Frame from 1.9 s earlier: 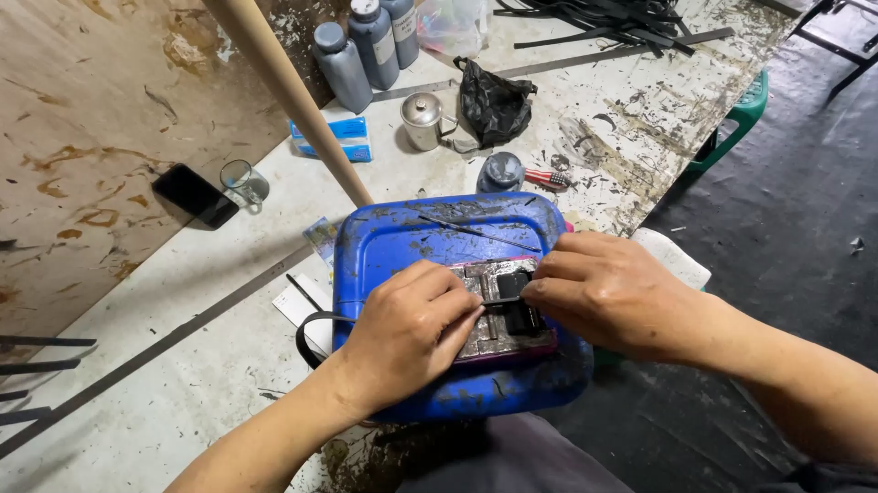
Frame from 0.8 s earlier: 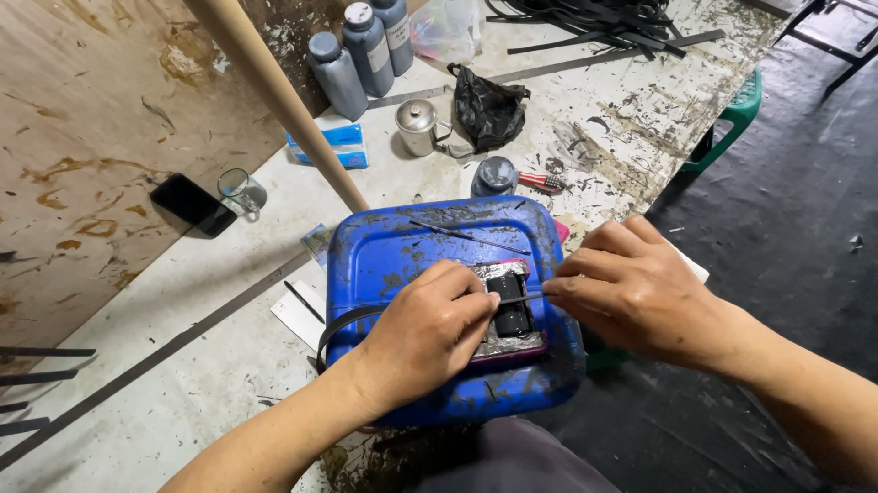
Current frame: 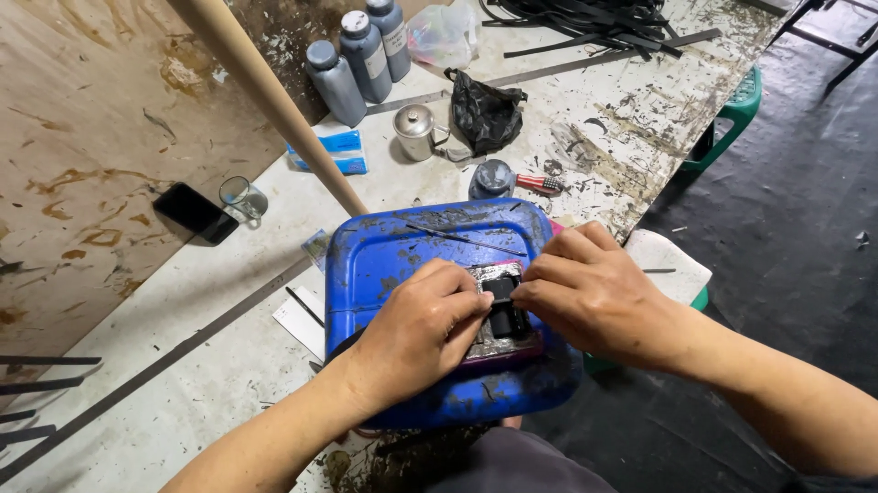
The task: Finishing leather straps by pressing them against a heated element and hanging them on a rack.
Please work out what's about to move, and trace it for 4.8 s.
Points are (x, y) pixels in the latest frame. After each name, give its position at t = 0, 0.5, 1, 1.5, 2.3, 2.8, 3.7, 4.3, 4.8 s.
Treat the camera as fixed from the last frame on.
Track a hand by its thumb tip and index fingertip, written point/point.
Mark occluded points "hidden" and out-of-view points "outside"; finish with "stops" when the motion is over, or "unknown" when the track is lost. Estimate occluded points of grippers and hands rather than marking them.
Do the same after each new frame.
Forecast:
black leather strap: (502, 301) (497, 303) (497, 302) (498, 306) (519, 305) (520, 304) (522, 307) (519, 307) (511, 307)
left hand: (492, 306)/(481, 313) (489, 308)/(482, 314) (486, 309)/(480, 315) (485, 313)/(487, 313) (476, 313)/(478, 310) (477, 308)/(475, 311) (473, 315)/(477, 312) stops
right hand: (520, 298)/(519, 297) (508, 299)/(510, 298) (512, 301)/(512, 297) (514, 306)/(514, 302) (553, 309)/(566, 308) (549, 314)/(563, 309) (556, 307)/(567, 314) (550, 308)/(560, 315) (541, 306)/(550, 310)

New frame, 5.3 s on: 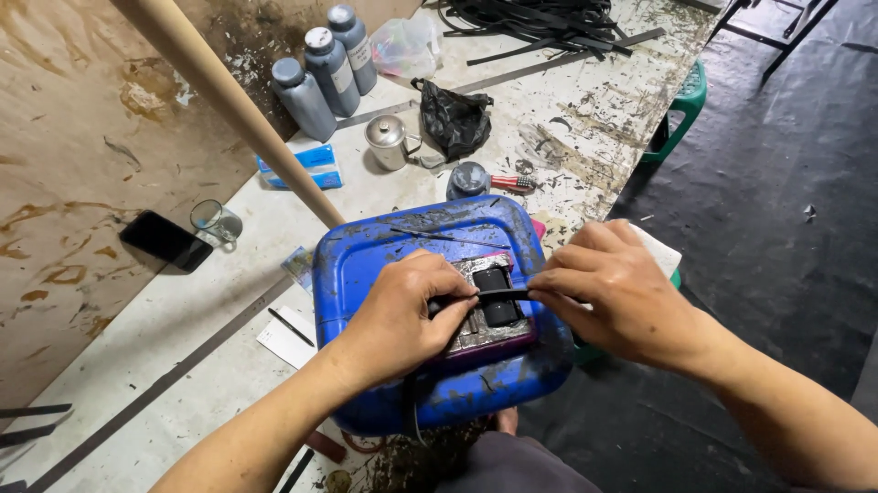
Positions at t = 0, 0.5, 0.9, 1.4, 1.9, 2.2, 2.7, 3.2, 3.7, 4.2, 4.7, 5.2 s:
black leather strap: (505, 293) (501, 292) (521, 289) (513, 289) (510, 294) (521, 288) (525, 289) (530, 289) (524, 289) (531, 287) (517, 284) (553, 283)
left hand: (467, 305)/(474, 299) (467, 303)/(475, 298) (474, 299)/(473, 303) (473, 299)/(473, 301) (475, 299)/(475, 299) (479, 300)/(471, 301) (477, 299)/(471, 301) (478, 300)/(471, 302) (478, 300)/(472, 302) (477, 300)/(469, 304) (477, 300)/(473, 301) (484, 300)/(483, 297)
right hand: (531, 291)/(542, 294) (524, 289)/(532, 290) (555, 294)/(559, 287) (540, 296)/(539, 288) (536, 301)/(536, 288) (554, 289)/(565, 288) (563, 288)/(571, 287) (579, 284)/(586, 285) (564, 285)/(576, 287) (578, 283)/(587, 283) (534, 285)/(546, 283) (602, 276)/(615, 281)

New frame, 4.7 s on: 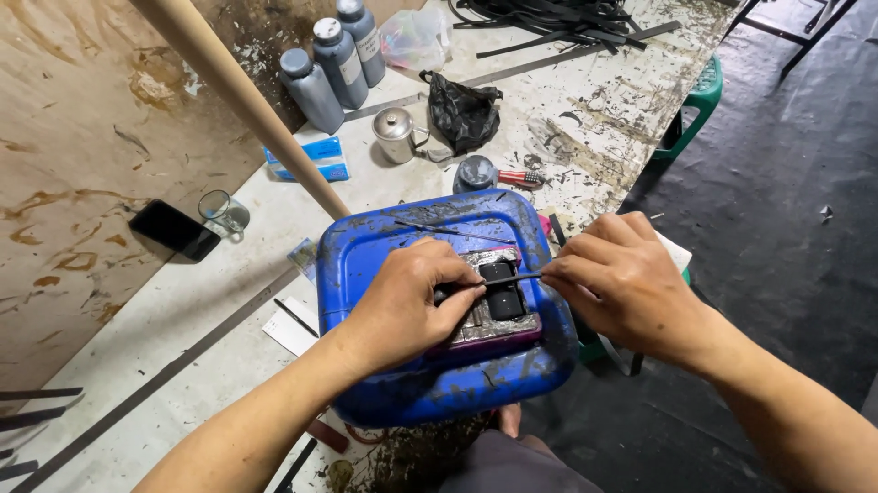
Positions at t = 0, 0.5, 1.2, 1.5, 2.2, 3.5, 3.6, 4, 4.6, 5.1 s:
black leather strap: (521, 277) (559, 277) (620, 273) (636, 272) (668, 271) (738, 278) (744, 282) (734, 288) (739, 296) (706, 312)
left hand: (481, 292)/(477, 293) (488, 292)/(487, 289) (502, 279)/(507, 285) (520, 276)/(531, 280) (529, 280)/(533, 280) (432, 211)/(430, 184) (362, 208)/(358, 189) (385, 239)/(364, 208) (406, 238)/(396, 208) (384, 244)/(363, 209)
right hand: (539, 278)/(551, 276) (609, 270)/(622, 276) (666, 274)/(676, 276) (681, 273)/(693, 281) (719, 284)/(725, 294) (769, 303)/(778, 306) (769, 306)/(779, 312) (758, 312)/(768, 319) (762, 323)/(768, 327) (730, 342)/(740, 343)

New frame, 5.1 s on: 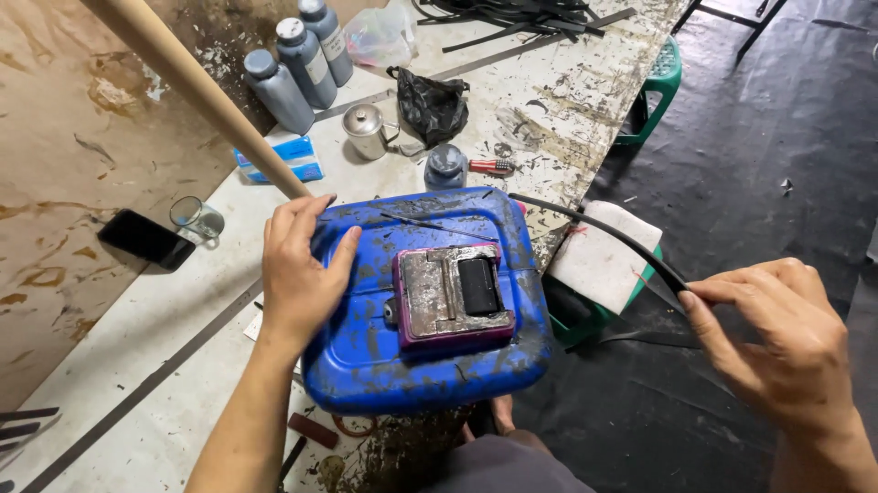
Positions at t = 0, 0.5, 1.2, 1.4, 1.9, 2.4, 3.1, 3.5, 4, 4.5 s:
black leather strap: (661, 270) (661, 311) (713, 431) (712, 462) outside outside outside outside outside outside
blue plastic jerrycan: (423, 299) (419, 279) stops
left hand: (354, 230)/(330, 197) (666, 381)/(646, 359) (726, 450)/(733, 462) (730, 483)/outside outside outside outside outside outside outside
right hand: (684, 295)/(693, 295) (709, 340)/(715, 338) (752, 425)/(758, 426) (738, 467)/(748, 448) (651, 444)/(652, 471) outside outside outside outside (758, 492)/outside

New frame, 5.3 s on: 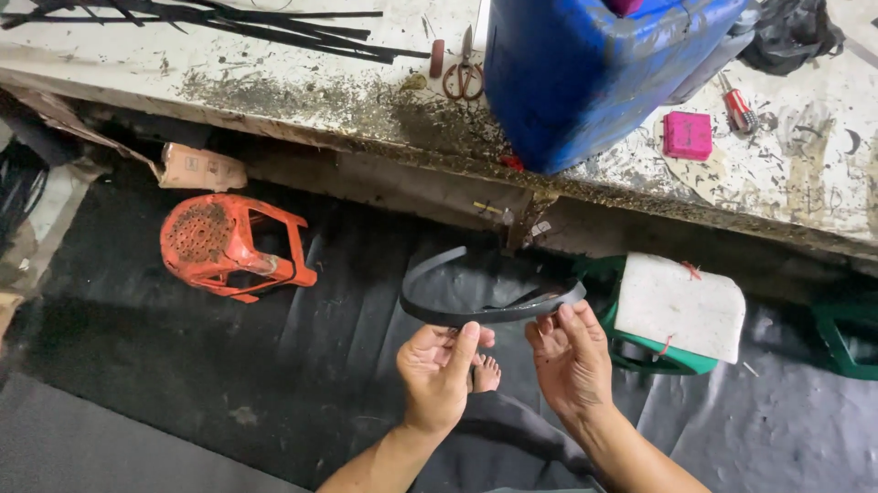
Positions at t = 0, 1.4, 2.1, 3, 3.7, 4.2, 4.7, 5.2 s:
black leather strap: (487, 316) (441, 343) (449, 345) (478, 373) (479, 372) (502, 375) (507, 380) (511, 385)
left hand: (472, 325)/(471, 350) (403, 343)/(406, 346) (401, 350)/(406, 351) (448, 390)/(452, 385) (450, 387)/(454, 400) (444, 389)/(449, 391) (442, 393)/(447, 391) (465, 400)/(467, 388)
right hand: (563, 308)/(568, 316) (518, 340)/(516, 336) (531, 344)/(528, 330) (544, 357)/(549, 372) (542, 363)/(550, 368) (577, 372)/(578, 367) (582, 385)/(581, 381) (580, 380)/(579, 372)

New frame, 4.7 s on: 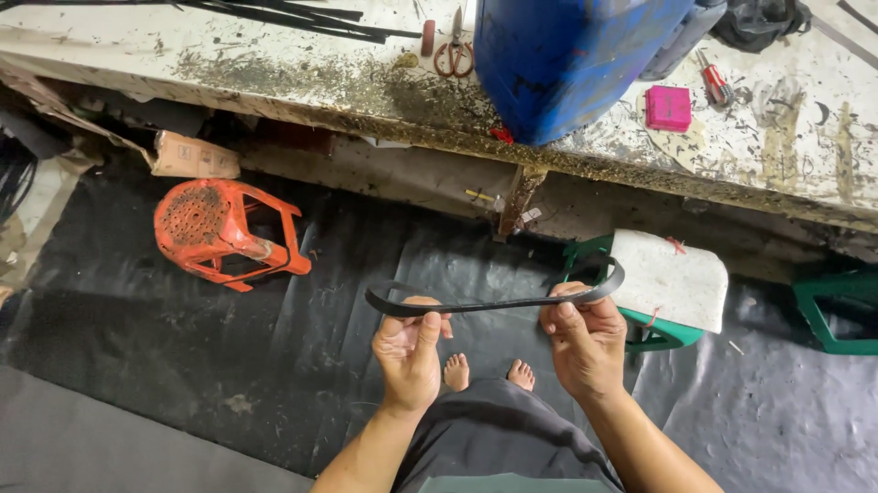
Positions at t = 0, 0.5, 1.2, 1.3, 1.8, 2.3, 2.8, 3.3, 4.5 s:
black leather strap: (494, 304) (498, 309) (495, 280) (497, 283) (498, 286) (516, 280) (520, 278) (509, 269) (458, 259)
left hand: (433, 316)/(437, 316) (454, 322)/(457, 312) (402, 316)/(402, 310) (400, 315)/(394, 300) (470, 304)/(476, 305) (456, 307)/(459, 306) (445, 310)/(445, 309) (453, 300)/(450, 287) (413, 278)/(407, 264)
right hand: (564, 306)/(564, 304) (562, 302)/(561, 296) (585, 254)/(591, 248) (580, 256)/(583, 247) (544, 277)/(548, 270) (590, 255)/(593, 249) (598, 251)/(602, 247) (547, 261)/(549, 256) (499, 248)/(499, 225)

